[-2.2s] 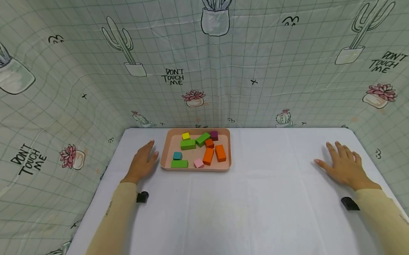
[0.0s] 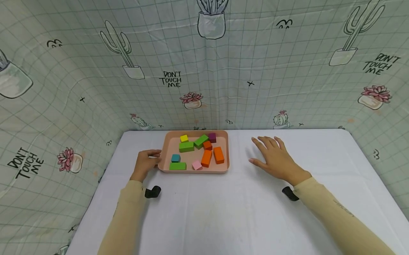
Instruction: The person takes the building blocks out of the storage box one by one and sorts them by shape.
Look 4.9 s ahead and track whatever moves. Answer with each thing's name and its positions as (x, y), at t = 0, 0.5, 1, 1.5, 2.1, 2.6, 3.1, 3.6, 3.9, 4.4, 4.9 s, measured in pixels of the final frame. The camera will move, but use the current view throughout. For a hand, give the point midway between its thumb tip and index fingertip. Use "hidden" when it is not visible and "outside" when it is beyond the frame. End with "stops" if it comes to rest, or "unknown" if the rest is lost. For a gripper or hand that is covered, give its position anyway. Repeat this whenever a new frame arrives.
orange rectangular block: (219, 155) (219, 155) (219, 155) (219, 155) (218, 156) (218, 156) (220, 150) (237, 142) (247, 141) (250, 142) (245, 142)
right hand: (252, 149) (235, 149) (224, 152) (221, 153) (219, 153) (219, 155) (221, 150) (237, 142) (248, 141) (250, 142) (245, 142)

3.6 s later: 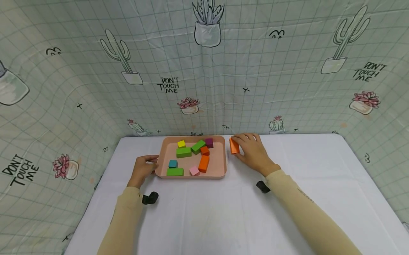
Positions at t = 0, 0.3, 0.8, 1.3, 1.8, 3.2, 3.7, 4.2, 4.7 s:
orange rectangular block: (234, 146) (244, 145) (247, 146) (242, 146) stops
right hand: (234, 146) (244, 145) (247, 146) (242, 147) (241, 147) (209, 159) (205, 161) (205, 162) (209, 159)

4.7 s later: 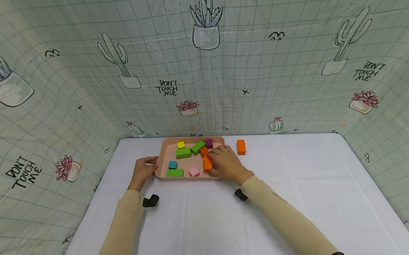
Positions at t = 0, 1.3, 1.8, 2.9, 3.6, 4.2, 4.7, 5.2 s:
orange rectangular block: (208, 163) (253, 147) (255, 148) (252, 151) stops
right hand: (209, 161) (255, 147) (257, 148) (252, 150) (229, 153) (211, 164) (200, 171) (195, 172)

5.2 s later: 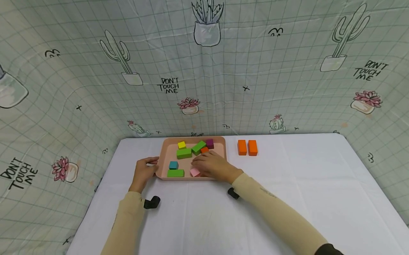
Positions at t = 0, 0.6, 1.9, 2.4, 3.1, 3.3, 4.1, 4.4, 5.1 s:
pink cube: (195, 172) (196, 172) (228, 156) (244, 157) (245, 164) stops
right hand: (197, 169) (197, 171) (230, 156) (246, 157) (247, 163) (247, 163) (236, 156) (221, 153) (210, 153)

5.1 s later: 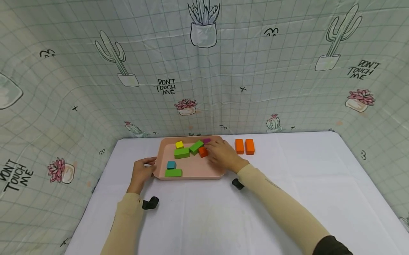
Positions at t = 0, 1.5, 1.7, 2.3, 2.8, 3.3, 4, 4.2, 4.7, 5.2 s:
red-orange cube: (203, 152) (207, 159) (211, 156) (229, 154) (248, 152) (257, 157) (254, 164) (253, 164) (254, 161) (254, 161)
right hand: (207, 152) (208, 159) (213, 156) (231, 153) (249, 153) (258, 157) (254, 163) (253, 163) (246, 156) (229, 151)

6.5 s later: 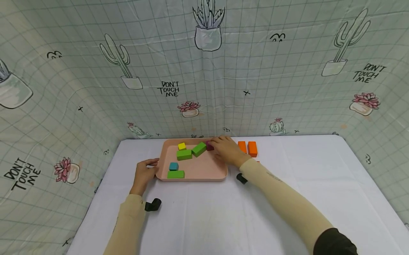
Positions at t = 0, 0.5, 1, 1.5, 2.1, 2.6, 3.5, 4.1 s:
purple cube: (210, 146) (210, 147) (212, 150) (211, 153) (213, 156) (222, 151) (258, 153) (268, 165)
right hand: (213, 149) (211, 149) (213, 151) (213, 155) (214, 155) (223, 152) (258, 153) (268, 163)

